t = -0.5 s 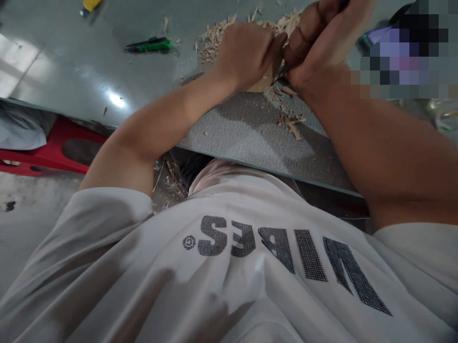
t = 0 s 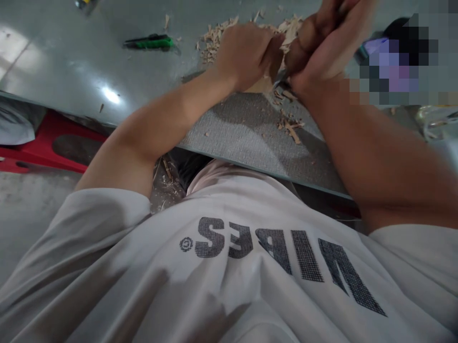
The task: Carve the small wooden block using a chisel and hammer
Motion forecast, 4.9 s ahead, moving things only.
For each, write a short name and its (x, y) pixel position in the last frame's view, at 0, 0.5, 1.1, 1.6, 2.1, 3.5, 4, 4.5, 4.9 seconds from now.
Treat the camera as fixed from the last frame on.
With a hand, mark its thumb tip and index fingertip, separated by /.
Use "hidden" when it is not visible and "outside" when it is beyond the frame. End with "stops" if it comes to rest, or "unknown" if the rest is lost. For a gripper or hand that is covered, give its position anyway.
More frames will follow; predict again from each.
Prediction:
small wooden block: (260, 81) (254, 79) (252, 85) (245, 89) (240, 102) (244, 108) stops
metal chisel: (295, 63) (312, 50) (324, 45) (297, 64) (282, 107) (276, 114) (274, 108) (274, 114) (273, 114)
left hand: (293, 24)/(267, 53) (285, 38)/(258, 70) (270, 63)/(256, 73) (273, 75)/(251, 86) (260, 85)/(257, 88) (260, 99)/(262, 99) (261, 102)/(263, 98) (265, 104)/(259, 99) (259, 101)/(260, 99)
right hand: outside/(324, 27) outside/(343, 21) outside/(352, 13) (281, 60)/(291, 72) (274, 114)/(282, 107) (274, 116)/(273, 121) (274, 113)/(282, 115) (270, 116)/(270, 121) (270, 114)/(274, 123)

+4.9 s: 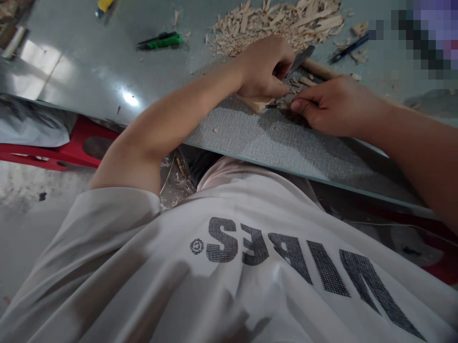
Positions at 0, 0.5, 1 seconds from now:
small wooden block: (256, 102) (262, 94) (261, 101)
left hand: (276, 91)/(277, 89) (297, 61)/(282, 77) (276, 91)/(281, 87)

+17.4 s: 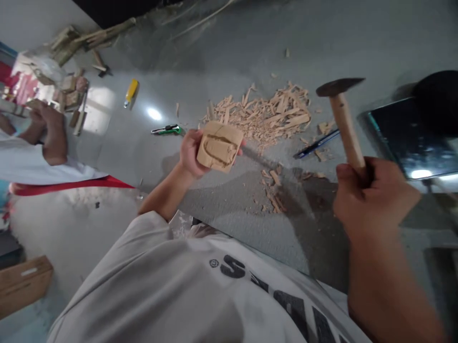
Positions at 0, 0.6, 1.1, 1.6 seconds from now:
small wooden block: (220, 147) (249, 145) (271, 144) (211, 230)
metal chisel: (256, 156) (283, 274) (292, 134) (221, 240)
wooden-handled hammer: (348, 133) (403, 99) (416, 82) (408, 73)
left hand: (202, 117)/(231, 133) (261, 252)/(266, 249) (270, 154)/(278, 142) (206, 232)/(211, 233)
right hand: (335, 167)/(346, 162) (364, 149)/(369, 142) (371, 142)/(373, 145) (364, 135)/(371, 136)

